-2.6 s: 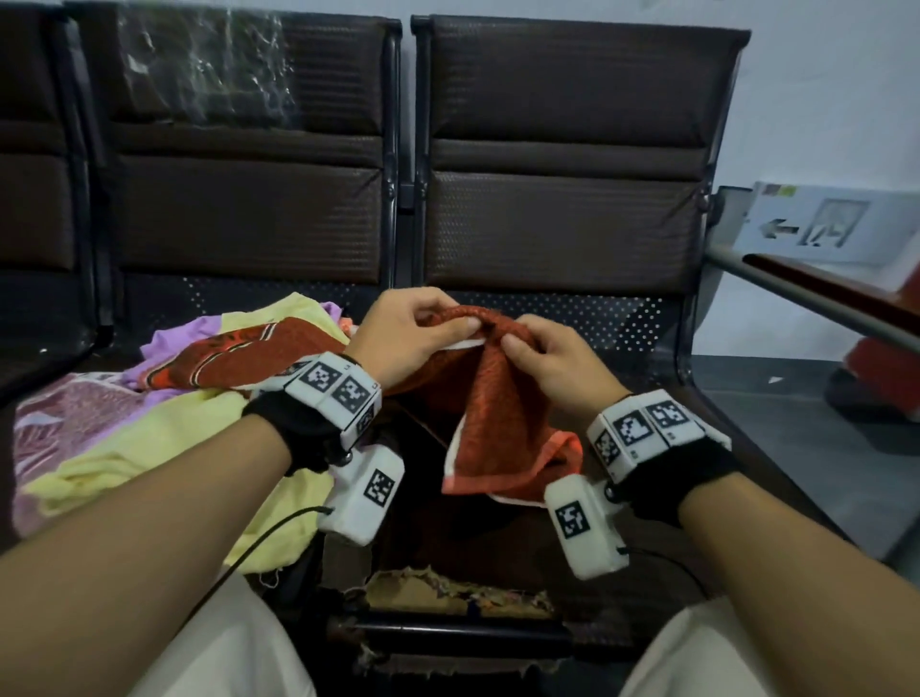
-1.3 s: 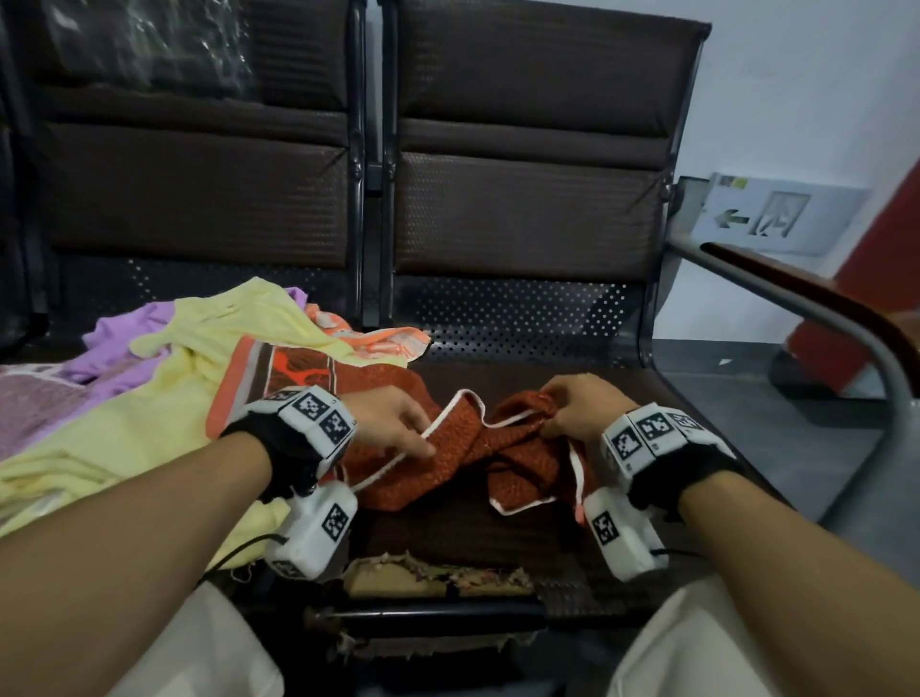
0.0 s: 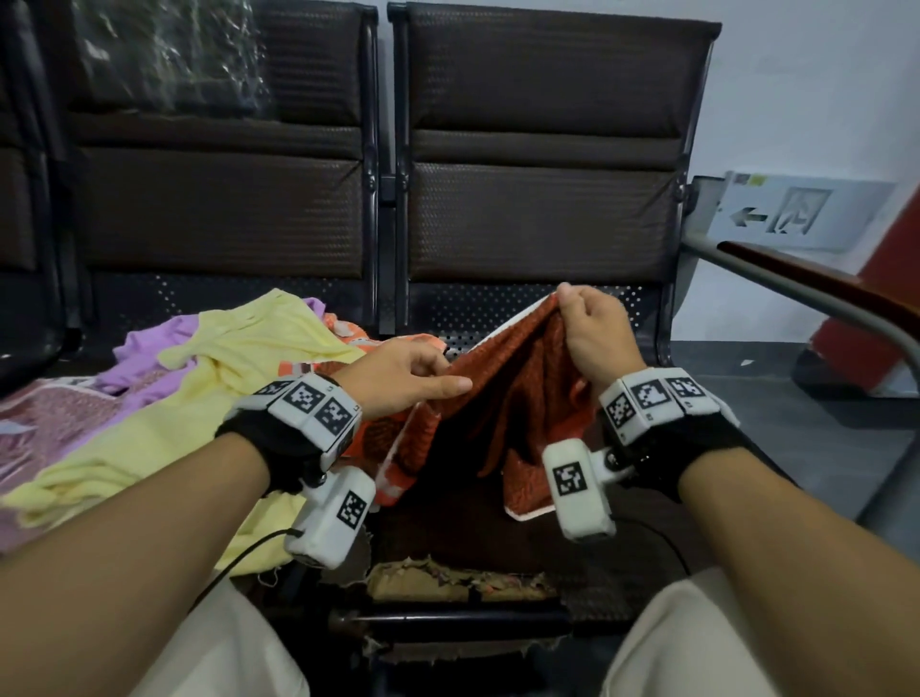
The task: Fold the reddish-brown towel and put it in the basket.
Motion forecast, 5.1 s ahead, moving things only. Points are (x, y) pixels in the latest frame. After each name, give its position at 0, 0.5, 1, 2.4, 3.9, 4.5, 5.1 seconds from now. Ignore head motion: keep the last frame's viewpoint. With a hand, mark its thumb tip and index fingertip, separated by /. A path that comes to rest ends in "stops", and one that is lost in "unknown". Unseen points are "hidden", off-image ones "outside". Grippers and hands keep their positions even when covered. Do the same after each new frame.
reddish-brown towel: (503, 395) (476, 386) (477, 394) (412, 407) (420, 419) (412, 440) (419, 451)
left hand: (471, 383)/(449, 391) (437, 357)/(407, 382) (441, 335)/(451, 316) (385, 370)/(386, 346) (417, 383)/(430, 394) (274, 323)/(291, 343) (303, 332)/(313, 341)
right hand: (562, 281)/(560, 318) (529, 354)/(530, 325) (522, 334)/(507, 338) (428, 364)/(454, 369) (421, 367)/(434, 366) (517, 435)/(548, 437) (540, 415)/(552, 415)

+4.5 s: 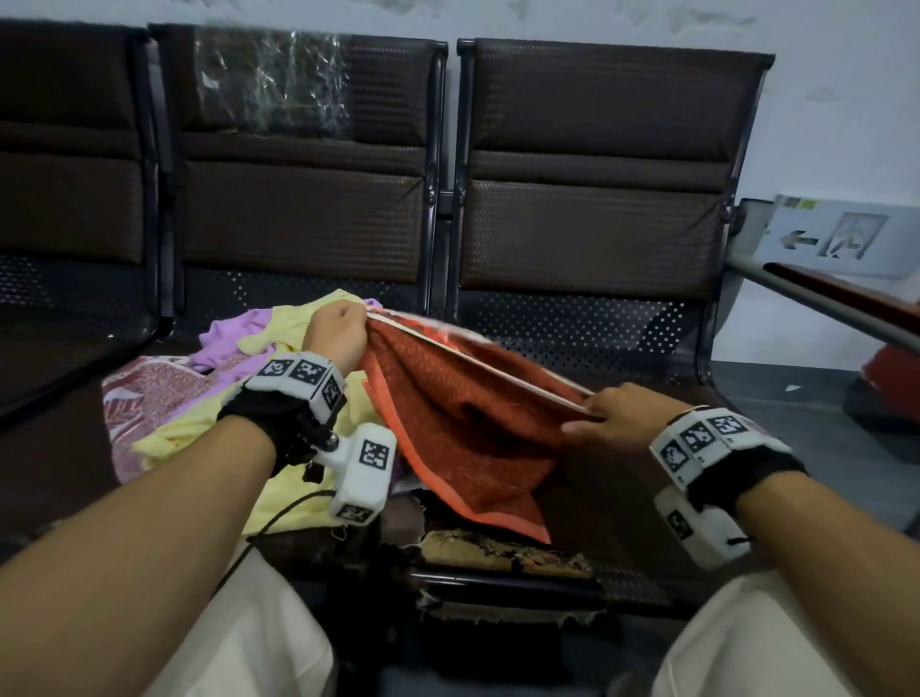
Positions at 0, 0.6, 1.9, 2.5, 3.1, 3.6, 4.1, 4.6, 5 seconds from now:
reddish-brown towel: (467, 424) (472, 436) (546, 410) (518, 472) (513, 481) (517, 491) (518, 506) (516, 490) (507, 479)
left hand: (359, 314)/(372, 332) (378, 324)/(383, 334) (365, 216)/(379, 207) (449, 321)/(464, 318) (413, 331)/(424, 325) (479, 352)/(493, 345) (501, 357)/(512, 366) (460, 352)/(470, 358) (444, 324)/(453, 327)
right hand: (561, 428)/(589, 433) (583, 412)/(594, 412) (742, 219)/(744, 214) (589, 341)/(577, 342) (610, 359)/(587, 354) (529, 376)/(536, 377) (501, 380)/(517, 387) (529, 401)/(573, 399) (548, 374)/(550, 354)

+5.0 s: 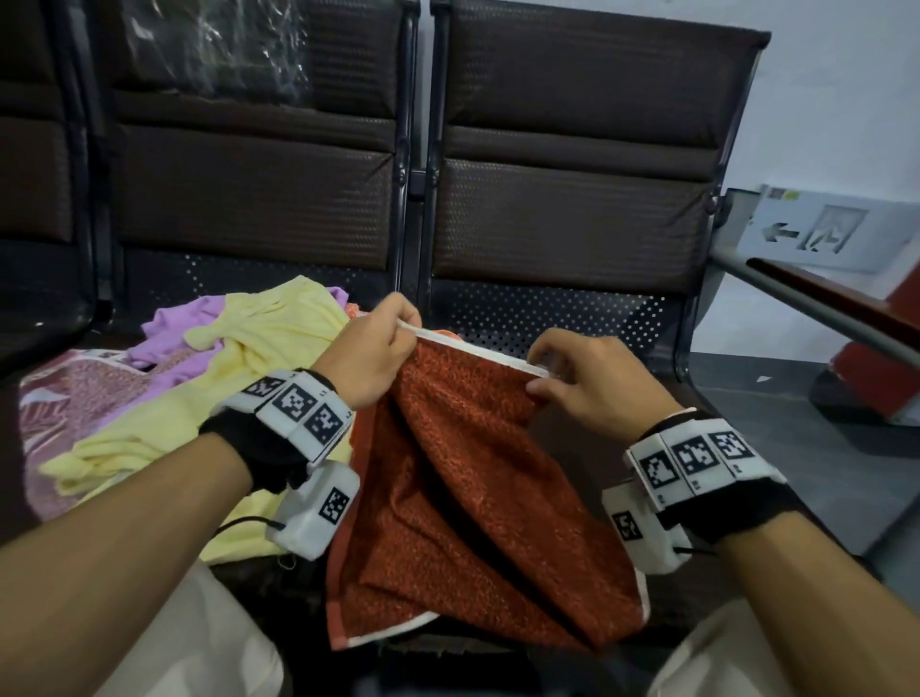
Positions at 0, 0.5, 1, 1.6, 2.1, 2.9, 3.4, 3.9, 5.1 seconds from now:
reddish-brown towel: (474, 503) (485, 556) (529, 332) (552, 494) (533, 558) (512, 455) (521, 480) (514, 482) (493, 445)
left hand: (407, 328)/(417, 332) (415, 345)/(431, 339) (422, 151)/(433, 144) (447, 375)/(475, 370) (451, 445)/(468, 437) (467, 441)/(454, 385) (481, 505)/(493, 465) (477, 540)/(490, 473) (447, 431)/(446, 427)
right hand: (522, 385)/(525, 362) (551, 374)/(570, 374) (584, 144)/(585, 147) (588, 384)/(592, 387) (577, 567)/(562, 506) (539, 443)/(559, 436) (553, 497)/(570, 457) (554, 547)/(532, 487) (516, 431)/(545, 456)

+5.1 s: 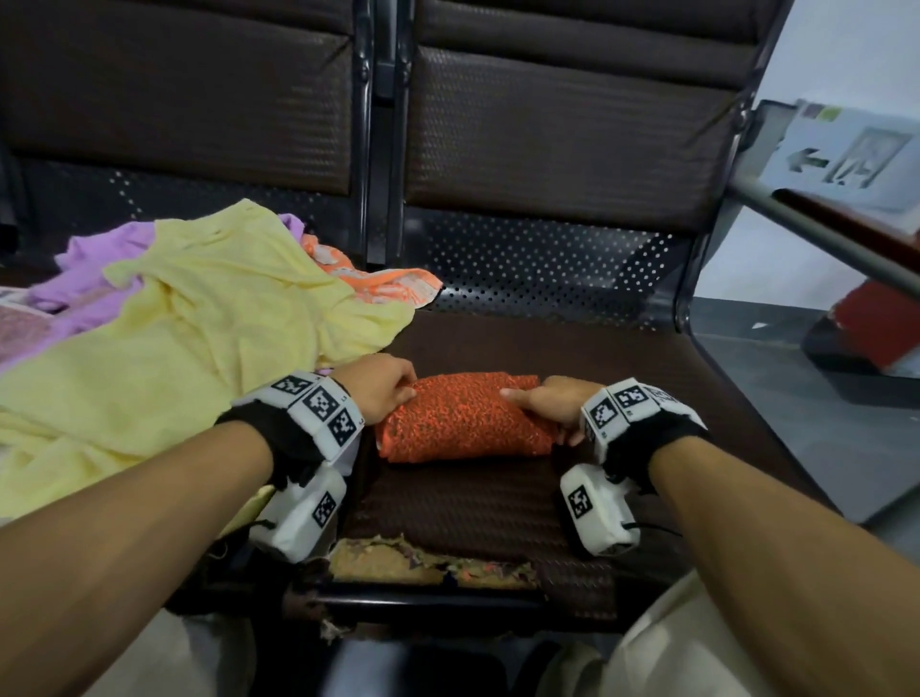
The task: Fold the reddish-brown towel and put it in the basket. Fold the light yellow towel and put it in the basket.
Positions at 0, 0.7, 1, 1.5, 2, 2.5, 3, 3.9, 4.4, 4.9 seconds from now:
reddish-brown towel: (463, 417) hidden hidden outside outside outside outside hidden hidden hidden
light yellow towel: (223, 331) (223, 331) (223, 331) (223, 331) (223, 331) (223, 331) (223, 331) (223, 331) (274, 355) (401, 406)
left hand: (416, 390)/(415, 384) (579, 435)/(577, 388) (828, 404)/(857, 322) outside outside outside outside (235, 373)/(246, 349) (315, 281)/(320, 227) (403, 320)/(357, 326)
right hand: (496, 390)/(527, 417) (653, 308)/(641, 256) outside outside outside outside (893, 562)/(867, 550) (276, 392)/(306, 348) (398, 297)/(354, 271) (521, 278)/(499, 249)

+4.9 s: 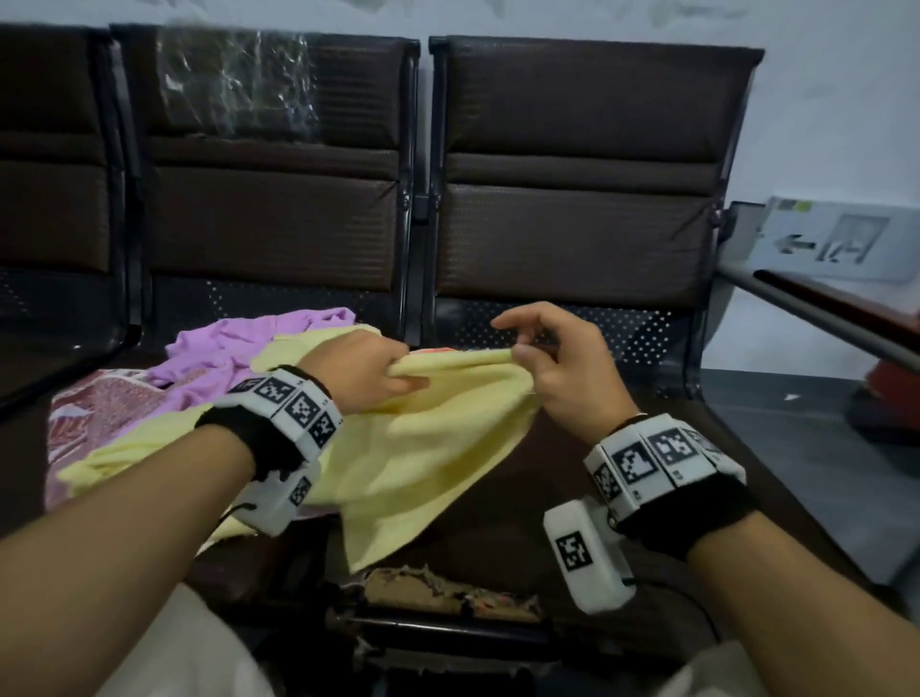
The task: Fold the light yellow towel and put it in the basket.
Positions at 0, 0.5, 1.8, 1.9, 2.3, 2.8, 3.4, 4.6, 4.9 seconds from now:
light yellow towel: (424, 438) (492, 424) (445, 433) (446, 430) (447, 415) (442, 386) (444, 409) (396, 416) (407, 419)
left hand: (429, 381)/(394, 386) (476, 322)/(463, 347) (427, 407)/(406, 420) (417, 380)/(404, 398) (452, 369)/(445, 384) (449, 363)/(419, 372) (409, 391)/(384, 399) (399, 281)/(407, 310) (396, 307)/(410, 326)
right hand: (514, 345)/(494, 324) (530, 421)/(537, 439) (596, 499)/(590, 460) (597, 480)/(593, 464) (540, 381)/(531, 387) (510, 328)/(502, 352) (561, 319)/(561, 325) (474, 334)/(460, 323) (457, 385)/(470, 384)

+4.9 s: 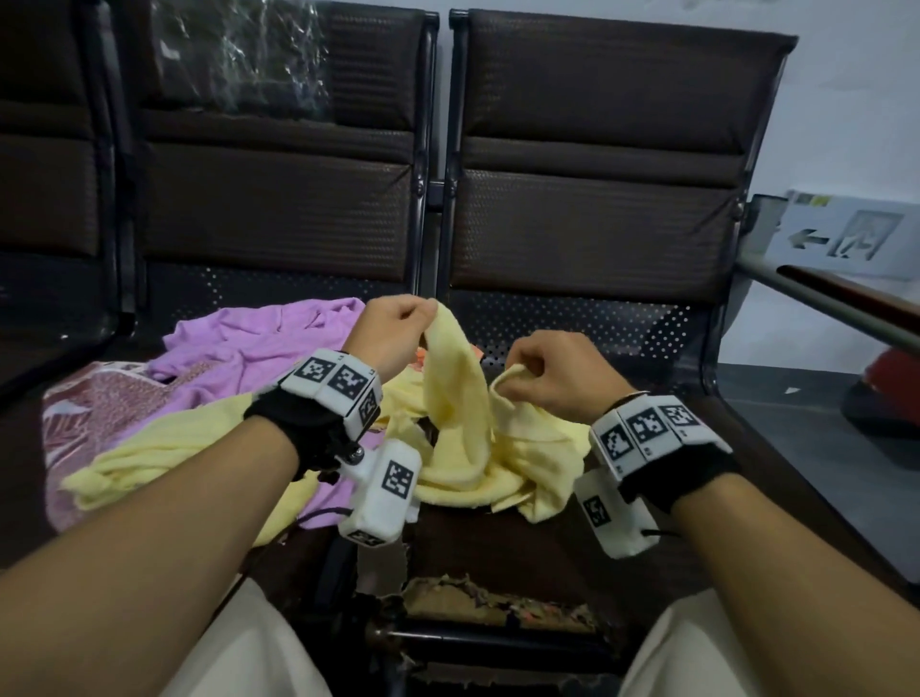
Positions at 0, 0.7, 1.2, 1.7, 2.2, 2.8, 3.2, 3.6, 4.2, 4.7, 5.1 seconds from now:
light yellow towel: (482, 431) (483, 441) (485, 433) (451, 437) (449, 461) (455, 439) (493, 406) (531, 403) (517, 476) (508, 501) (502, 509)
left hand: (430, 301)/(444, 321) (486, 351)/(491, 363) (452, 337)/(462, 350) (350, 325)/(371, 329) (335, 349)/(343, 371) (304, 347)/(315, 343) (329, 313)/(347, 300) (277, 193)/(310, 175) (385, 277)/(396, 255) (388, 339)/(389, 333) (433, 342)/(443, 330)
right hand: (497, 385)/(512, 384) (489, 348)/(485, 359) (500, 378)/(539, 382) (553, 467)/(584, 459) (594, 481)/(594, 469) (603, 426)/(611, 426) (683, 316)/(677, 322) (823, 191)/(865, 246) (676, 305)/(665, 309) (640, 372)/(628, 364) (553, 378)/(535, 374)

